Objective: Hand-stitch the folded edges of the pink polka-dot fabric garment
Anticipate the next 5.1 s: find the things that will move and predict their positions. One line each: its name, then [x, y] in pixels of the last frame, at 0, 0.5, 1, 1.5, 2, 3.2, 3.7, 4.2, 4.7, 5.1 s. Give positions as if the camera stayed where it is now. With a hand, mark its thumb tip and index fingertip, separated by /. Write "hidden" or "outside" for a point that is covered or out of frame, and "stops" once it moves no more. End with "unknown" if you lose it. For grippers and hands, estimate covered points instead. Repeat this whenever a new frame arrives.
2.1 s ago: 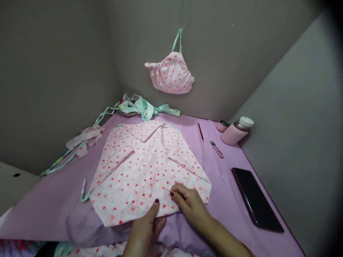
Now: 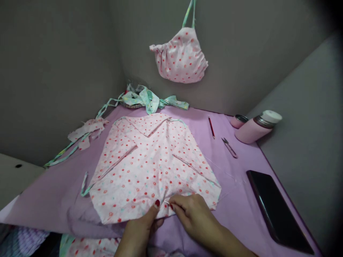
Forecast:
right hand: [174, 205]/[171, 213] [174, 204]/[169, 211] [173, 205]/[168, 211] [172, 204]/[169, 213] [174, 206]/[171, 216] [173, 210]/[173, 220] [170, 212]/[170, 222] [170, 211]/[167, 220] [169, 208]/[168, 218] [169, 209]/[168, 217]

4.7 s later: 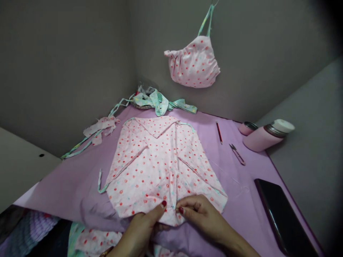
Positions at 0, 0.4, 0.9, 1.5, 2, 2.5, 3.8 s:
left hand: [167, 201]/[173, 209] [167, 203]/[171, 210] [168, 201]/[171, 210] [163, 200]/[160, 199] [163, 200]/[160, 198] [164, 205]/[161, 193] [167, 203]/[167, 215]
right hand: [178, 207]/[176, 217] [177, 208]/[175, 216] [176, 208]/[174, 215] [178, 207]/[179, 217] [180, 209]/[177, 218] [179, 214]/[177, 224] [175, 209]/[174, 218]

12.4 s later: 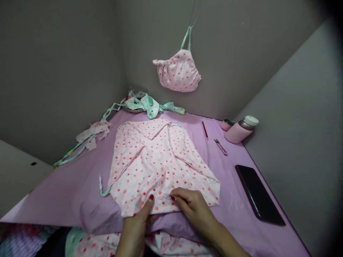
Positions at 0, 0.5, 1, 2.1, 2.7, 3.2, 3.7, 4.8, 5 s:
sewing needle with thread: [168, 196] [162, 200] stops
right hand: [175, 196]/[170, 201] [170, 202]/[162, 203] [170, 203]/[164, 208] [167, 203]/[161, 207] [166, 202]/[159, 205] [165, 203]/[159, 206] [169, 204]/[163, 211] [169, 205]/[167, 214] [167, 204]/[163, 212]

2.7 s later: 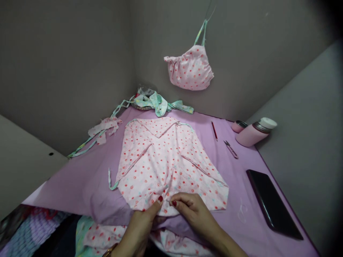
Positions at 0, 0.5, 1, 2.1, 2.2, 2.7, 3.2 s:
left hand: [162, 198]/[158, 192] [159, 194]/[153, 185] [159, 195]/[153, 185] [159, 198]/[156, 190] [159, 198]/[157, 191] [158, 197]/[155, 187] [157, 194]/[153, 185]
right hand: [172, 201]/[166, 204] [172, 202]/[165, 205] [175, 204]/[169, 209] [175, 204]/[173, 213] [173, 204]/[169, 211] [170, 205]/[166, 209] [172, 202]/[164, 205]

